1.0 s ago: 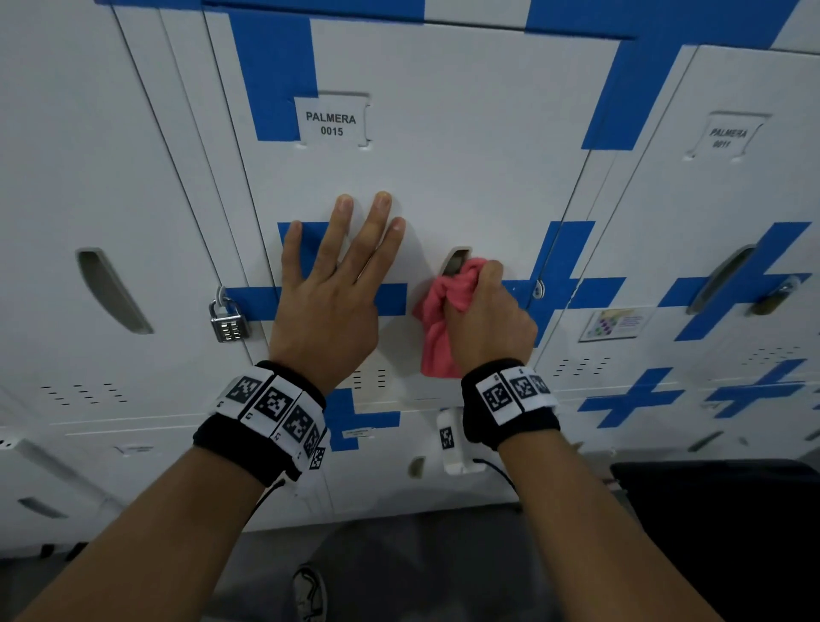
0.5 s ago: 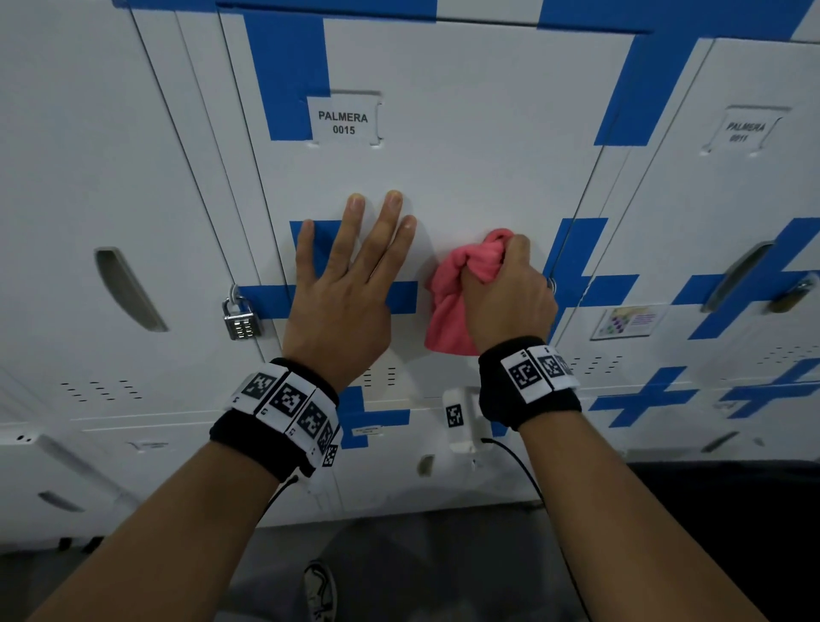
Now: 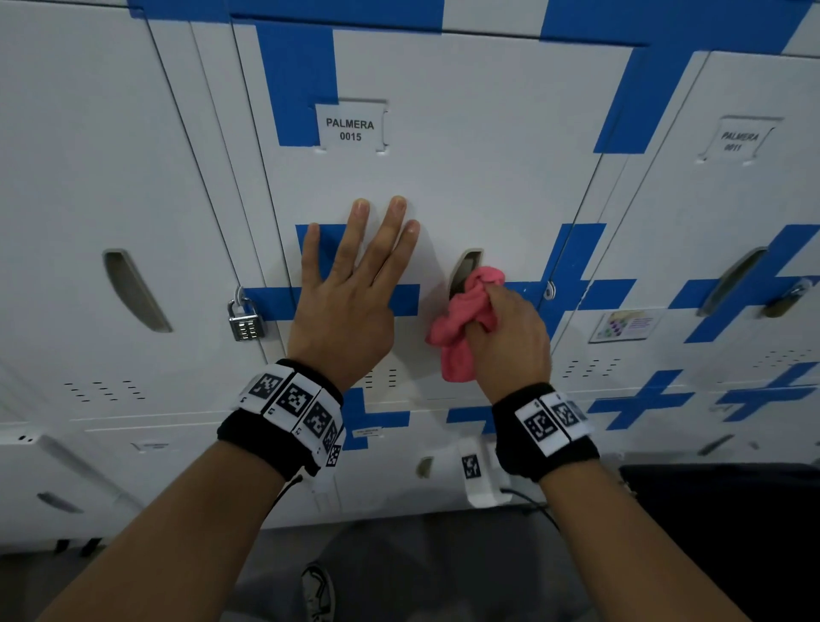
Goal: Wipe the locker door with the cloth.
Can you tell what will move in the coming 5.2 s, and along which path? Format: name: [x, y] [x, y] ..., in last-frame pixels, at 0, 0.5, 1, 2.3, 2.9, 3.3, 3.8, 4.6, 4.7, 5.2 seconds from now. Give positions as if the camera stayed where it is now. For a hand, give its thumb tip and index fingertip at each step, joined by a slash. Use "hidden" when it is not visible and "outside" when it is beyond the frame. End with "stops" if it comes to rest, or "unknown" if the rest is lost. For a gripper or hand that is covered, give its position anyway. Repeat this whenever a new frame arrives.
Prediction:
pink cloth: [461, 322] [427, 321] [396, 357] [475, 269] [425, 299] [442, 331] [433, 324] [437, 350] [434, 352] [448, 379]
left hand: [367, 297]/[405, 221] [350, 291]/[397, 221] [331, 266]/[356, 230] [340, 292]/[363, 224] [350, 287]/[363, 219] [348, 289]/[364, 232] [356, 293]/[367, 232] stops
right hand: [474, 308]/[474, 288] [431, 331]/[439, 294] [381, 392]/[370, 349] [468, 297]/[466, 251] [413, 329]/[414, 282] [428, 342]/[448, 292] [412, 341]/[417, 314] [435, 361]/[446, 313] [436, 355]/[446, 313] [459, 371]/[456, 342]

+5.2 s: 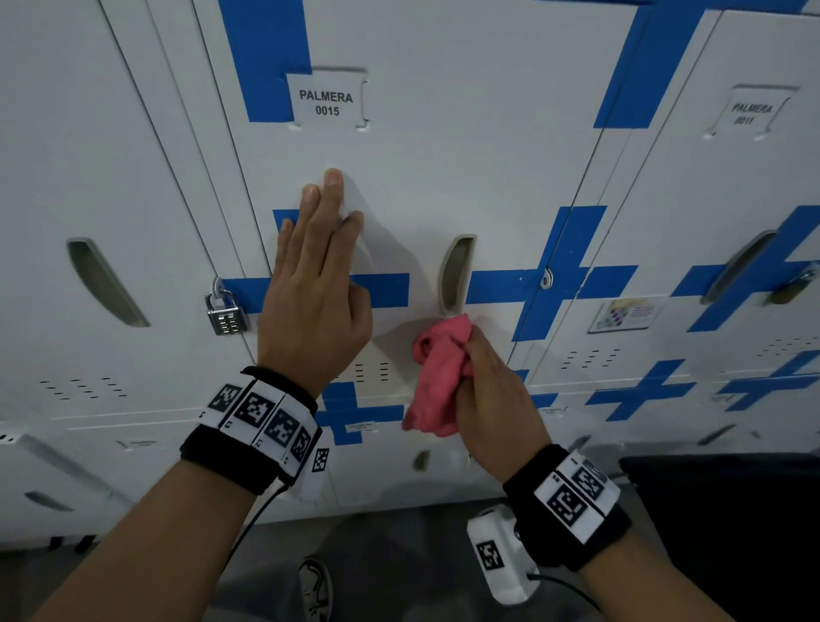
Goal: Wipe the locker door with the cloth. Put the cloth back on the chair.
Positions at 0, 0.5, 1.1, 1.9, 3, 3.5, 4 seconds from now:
pink cloth: [439, 373] [451, 318] [389, 364] [445, 364] [587, 463] [753, 505] [809, 605]
left hand: [342, 283]/[353, 224] [339, 280]/[351, 221] [301, 282]/[337, 218] [327, 289]/[346, 231] [562, 405]/[575, 384] [754, 446]/[751, 443] [778, 531]/[786, 522]
right hand: [451, 364]/[448, 334] [458, 349]/[447, 295] [377, 391]/[374, 357] [456, 366]/[474, 306] [638, 406]/[637, 410] [781, 447]/[786, 440] [810, 543]/[811, 555]

